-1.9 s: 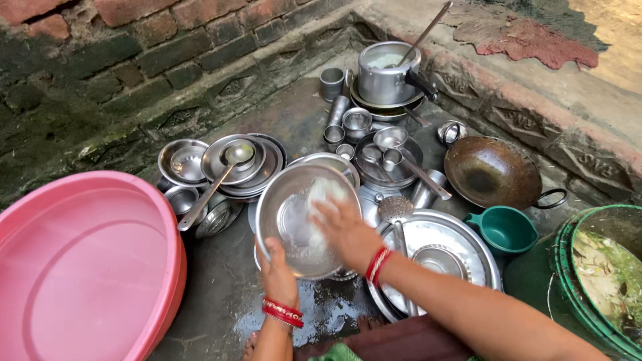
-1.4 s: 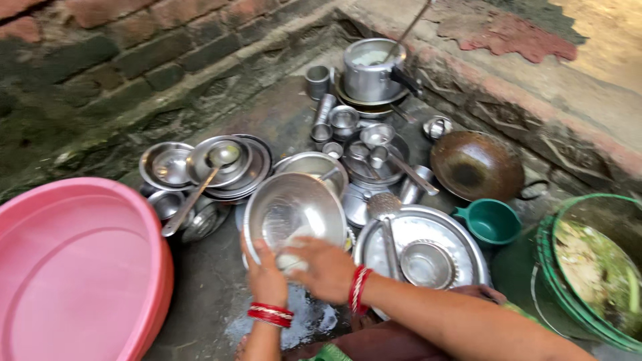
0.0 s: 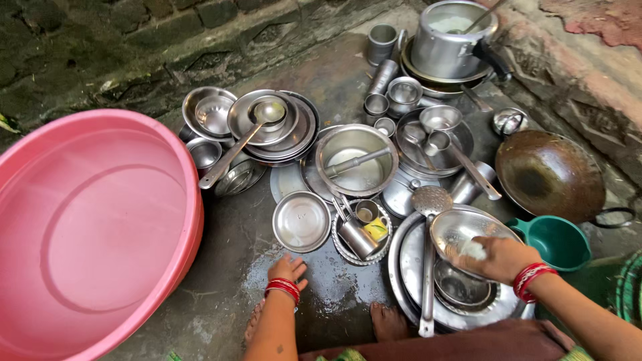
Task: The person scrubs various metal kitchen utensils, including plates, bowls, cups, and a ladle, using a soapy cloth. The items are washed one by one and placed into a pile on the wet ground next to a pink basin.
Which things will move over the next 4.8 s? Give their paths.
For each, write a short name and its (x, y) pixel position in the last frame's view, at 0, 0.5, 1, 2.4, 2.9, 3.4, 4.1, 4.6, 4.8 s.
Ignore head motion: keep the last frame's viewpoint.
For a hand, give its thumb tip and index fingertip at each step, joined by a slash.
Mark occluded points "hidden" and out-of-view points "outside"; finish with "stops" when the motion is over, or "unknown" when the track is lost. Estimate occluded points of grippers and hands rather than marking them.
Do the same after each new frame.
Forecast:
wide steel bowl: (475, 241) (481, 254) stops
white soapy cloth: (469, 250) (420, 205) (422, 218) (358, 218) (325, 278) (422, 211) (406, 220) (407, 209) (387, 228)
small steel plate: (301, 222) (301, 222) (290, 219) (336, 237) (321, 219) (355, 234) (376, 239) (370, 250) (367, 256)
left hand: (286, 254)/(291, 255) (314, 244)/(319, 248) (295, 229)/(296, 234) (337, 276)/(316, 223) (280, 221)/(278, 194) (315, 244)/(309, 225) (378, 287)/(382, 269) (378, 281)/(382, 264) (375, 283)/(383, 261)
right hand: (459, 262)/(479, 238) (407, 205)/(416, 205) (409, 203)/(416, 212) (349, 229)/(350, 192) (325, 302)/(317, 269) (391, 203)/(386, 194) (399, 193)/(383, 173) (400, 211)/(391, 182) (382, 233)/(368, 210)

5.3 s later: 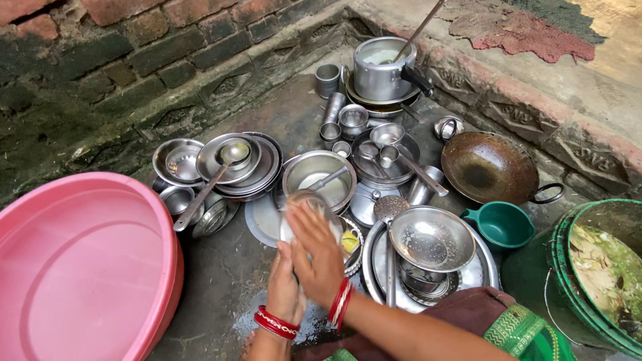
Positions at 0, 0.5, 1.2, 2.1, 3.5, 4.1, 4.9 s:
white soapy cloth: (326, 223) (367, 224) hidden (333, 253) (284, 249) (296, 270) hidden
small steel plate: (306, 226) (312, 235) (421, 239) stops
steel tumbler: hidden hidden hidden (324, 260) (262, 269) (270, 272) (283, 273)
left hand: (283, 244)/(299, 231) (246, 240)/(259, 232) (262, 249)/(267, 244) (282, 260)/(284, 256) (242, 252)/(257, 250) (256, 250)/(266, 250) (272, 253)/(282, 245)
right hand: (302, 241)/(299, 214) (334, 200)/(332, 175) (396, 255)/(384, 241) (319, 248)/(316, 238) (282, 277)/(280, 254) (289, 312)/(288, 277) (278, 309)/(268, 263)

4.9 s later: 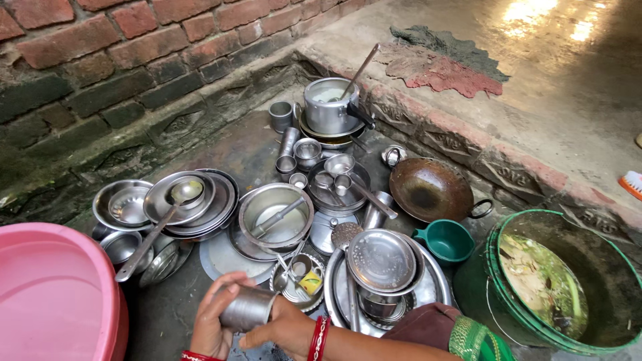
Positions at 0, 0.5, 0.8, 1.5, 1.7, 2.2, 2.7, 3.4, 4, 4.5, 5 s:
white soapy cloth: hidden hidden hidden hidden hidden hidden hidden (302, 303) (274, 298) (243, 288) (227, 312)
steel tumbler: (248, 308) (253, 307) (245, 310) (242, 300) (263, 293) (264, 295) (278, 293) (219, 332) (214, 333) stops
small steel cup: (300, 266) (300, 266) (300, 266) (300, 266) hidden hidden hidden (290, 271) (249, 295) (237, 315) (219, 313)
left hand: (235, 288)/(245, 278) (234, 276)/(228, 278) (230, 276)/(233, 278) (219, 285)/(225, 279) (252, 290)/(251, 278) (263, 303)/(286, 276) (289, 318)/(263, 269) (229, 334)/(214, 340) (224, 289)/(236, 286) (217, 298)/(232, 287) (210, 289)/(218, 285)
right hand: (243, 345)/(231, 298) (255, 335)/(230, 311) (251, 344)/(225, 306) (240, 333)/(237, 311) (247, 267)/(272, 278) (251, 243)/(260, 268) (274, 251)/(280, 260) (286, 286)/(287, 271) (260, 274)/(253, 276) (244, 269)/(251, 258) (238, 327)/(225, 293)

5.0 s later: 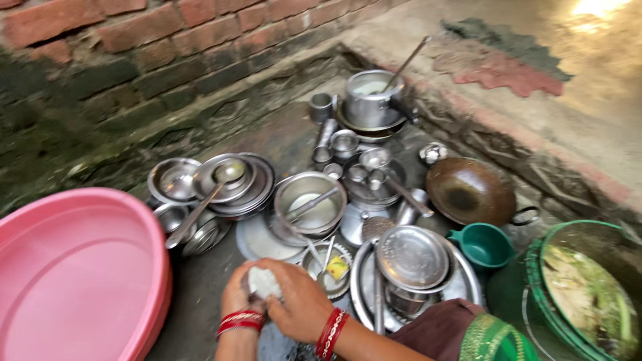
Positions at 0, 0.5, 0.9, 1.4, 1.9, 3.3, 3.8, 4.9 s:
white soapy cloth: (264, 283) (276, 294) (290, 286) (286, 286) (288, 284) hidden (318, 279) (318, 290)
small steel cup: (251, 289) (263, 299) (277, 280) (278, 286) (267, 270) (246, 310) stops
fluted-rim steel dish: (327, 270) (327, 270) (327, 270) (327, 270) (327, 270) (321, 266) (296, 284) (301, 279)
left hand: (246, 265)/(252, 262) (262, 271)/(266, 274) (277, 255)/(270, 247) (270, 260)/(268, 256) (279, 263)/(267, 263) (272, 285)/(267, 279) (275, 296)/(273, 291) (278, 288)/(269, 284)
right hand: (272, 298)/(263, 265) (277, 308)/(288, 242) (283, 292)/(306, 238) (276, 291)/(297, 240) (278, 285)/(295, 244) (315, 308)/(312, 292) (323, 272)/(327, 258) (337, 264)/(327, 259)

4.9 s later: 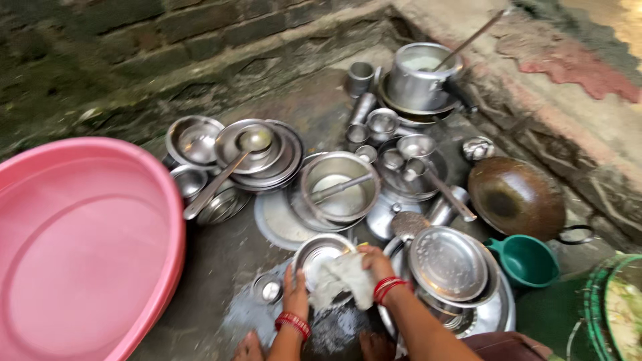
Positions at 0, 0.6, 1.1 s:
left hand: (300, 270)/(290, 263) (320, 265)/(309, 252) (333, 276)/(324, 249)

